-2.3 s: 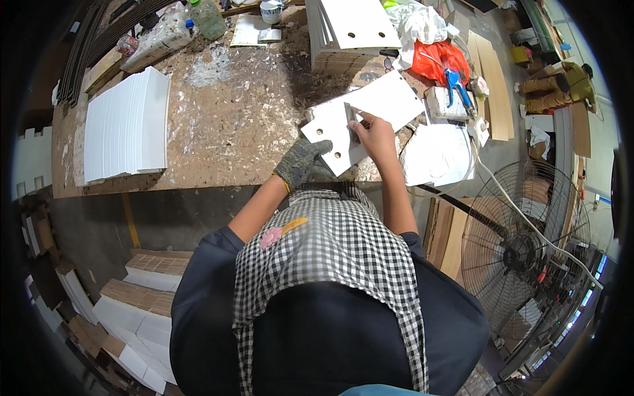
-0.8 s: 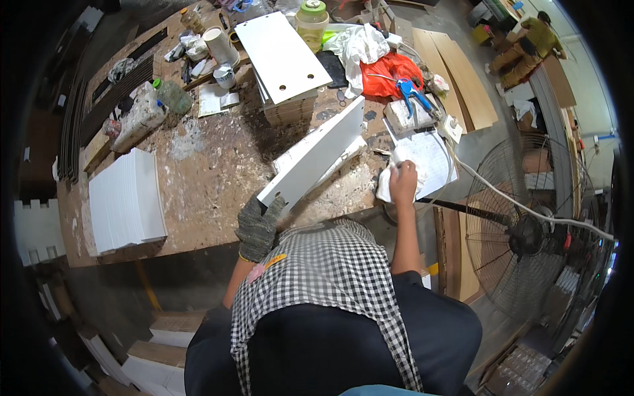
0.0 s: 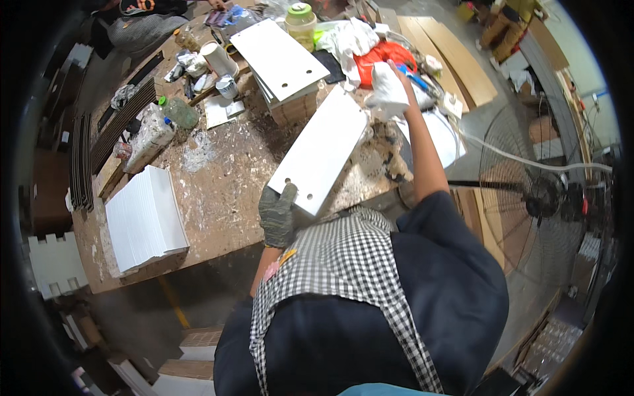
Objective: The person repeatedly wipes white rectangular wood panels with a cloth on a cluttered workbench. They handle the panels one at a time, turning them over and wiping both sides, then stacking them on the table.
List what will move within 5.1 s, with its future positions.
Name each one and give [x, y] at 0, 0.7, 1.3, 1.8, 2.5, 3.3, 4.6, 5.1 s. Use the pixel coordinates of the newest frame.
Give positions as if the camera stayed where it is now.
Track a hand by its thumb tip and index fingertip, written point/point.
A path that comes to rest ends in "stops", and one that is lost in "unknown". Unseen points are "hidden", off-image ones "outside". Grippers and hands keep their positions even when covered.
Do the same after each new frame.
white wood panel with drilled holes: [319, 150] [321, 155] [326, 75] [286, 61] [291, 60] [292, 55] [296, 58] [290, 54]
white wiping cloth: [385, 91] [383, 116] [405, 151] stops
left hand: [291, 185]/[289, 181] [303, 197]/[301, 195] [297, 165]/[297, 139] [282, 69]/[257, 60] [250, 43]/[251, 34] [284, 91]/[281, 80] [253, 10]/[240, 6] [252, 13]/[242, 11]
right hand: [382, 70]/[374, 77] [376, 105]/[379, 99] [356, 96]/[359, 79] [319, 57]/[326, 42] [333, 58]/[332, 58] [322, 39]/[314, 67] [340, 73]/[320, 68] [337, 56]/[309, 55]

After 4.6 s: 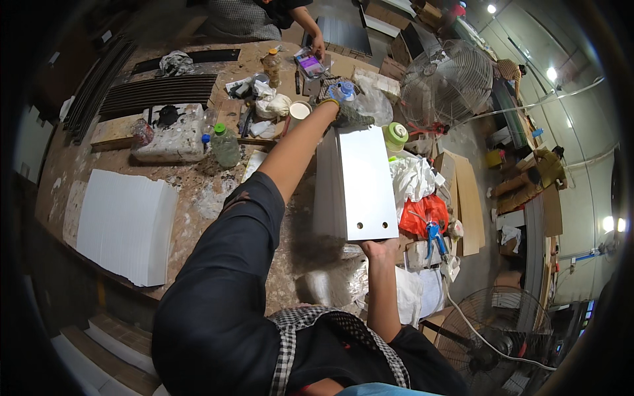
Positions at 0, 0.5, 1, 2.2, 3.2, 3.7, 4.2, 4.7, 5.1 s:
white wiping cloth: [407, 294] [407, 294] [407, 294] [407, 294] [407, 294] [394, 290] [397, 294] [357, 282] [409, 256]
white wood panel with drilled holes: hidden hidden hidden hidden [217, 262] [215, 263] [322, 290] [362, 266] [347, 277]
small stack of white panels: [157, 233] [157, 233] [157, 233] [157, 227] [222, 271] [224, 277] stops
left hand: [356, 96]/[346, 80] [354, 99]/[344, 86] [309, 197]/[309, 176] [163, 251]/[139, 238] [210, 293]/[185, 263] [222, 312]/[194, 271] [285, 333]/[285, 300] [325, 308]/[319, 271] [296, 297]/[294, 281]
right hand: [395, 217]/[380, 201] [406, 209]/[383, 191] [372, 258]/[380, 245] [346, 268]/[357, 255] [345, 269]/[357, 256] [378, 283]/[397, 276] [412, 288]/[421, 279] [334, 278]/[338, 260] [404, 241]/[408, 232]

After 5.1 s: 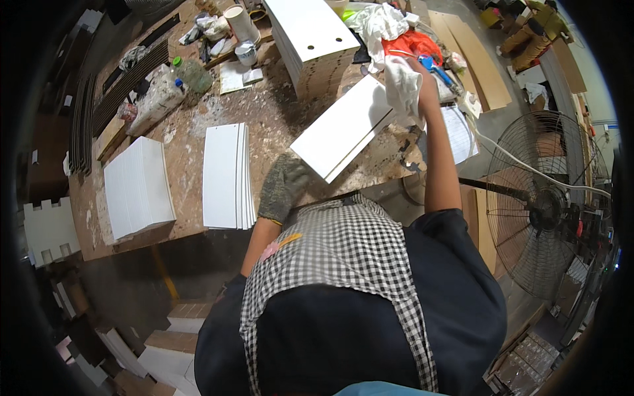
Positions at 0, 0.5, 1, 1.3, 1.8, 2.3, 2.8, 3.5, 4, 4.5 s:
white wiping cloth: [402, 87] [376, 159] [330, 188] [344, 153] [446, 106] [479, 125] [309, 202] [343, 189] [373, 137] [441, 135]
white wood panel with drilled holes: [345, 129] [341, 127] [344, 127] [342, 113] [350, 134] [342, 132] [337, 131] [335, 131] [340, 155] [332, 123]
left hand: [299, 167]/[295, 154] [295, 155]/[302, 154] [301, 151]/[307, 146] [307, 161]/[307, 150] [321, 179]/[322, 160] [304, 171]/[306, 151] [282, 173]/[292, 160] [290, 149]/[298, 146] [305, 180]/[302, 166] [286, 170]/[274, 159]
right hand: [389, 73]/[392, 67] [366, 172]/[353, 156] [345, 197]/[335, 189] [347, 163]/[337, 146] [457, 81]/[446, 79] [497, 90]/[475, 76] [319, 195]/[303, 185] [355, 177]/[344, 171] [372, 123]/[373, 116] [461, 125]/[443, 109]

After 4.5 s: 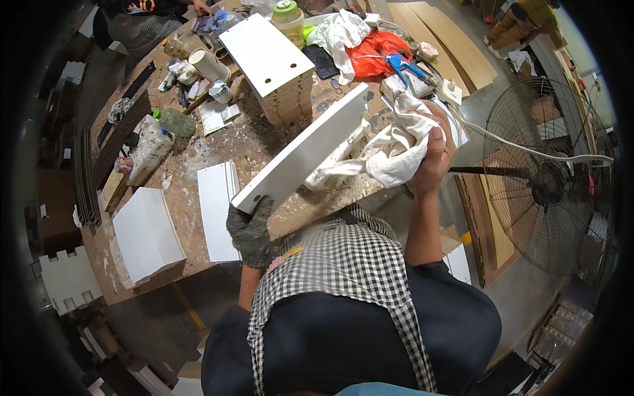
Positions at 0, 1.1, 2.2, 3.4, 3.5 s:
white wiping cloth: [404, 144] [369, 161] [368, 145] [386, 119] [381, 122]
white wood panel with drilled holes: [302, 150] [346, 135] [260, 41] [263, 46] [263, 46]
left hand: [270, 201]/[258, 193] [294, 202]/[281, 170] [249, 41]/[235, 46] [244, 232]/[207, 229] [246, 236]/[208, 229]
right hand: [425, 127]/[406, 114] [365, 144]/[364, 138] [368, 146]/[375, 135] [378, 124]/[391, 108] [368, 127]/[382, 110]

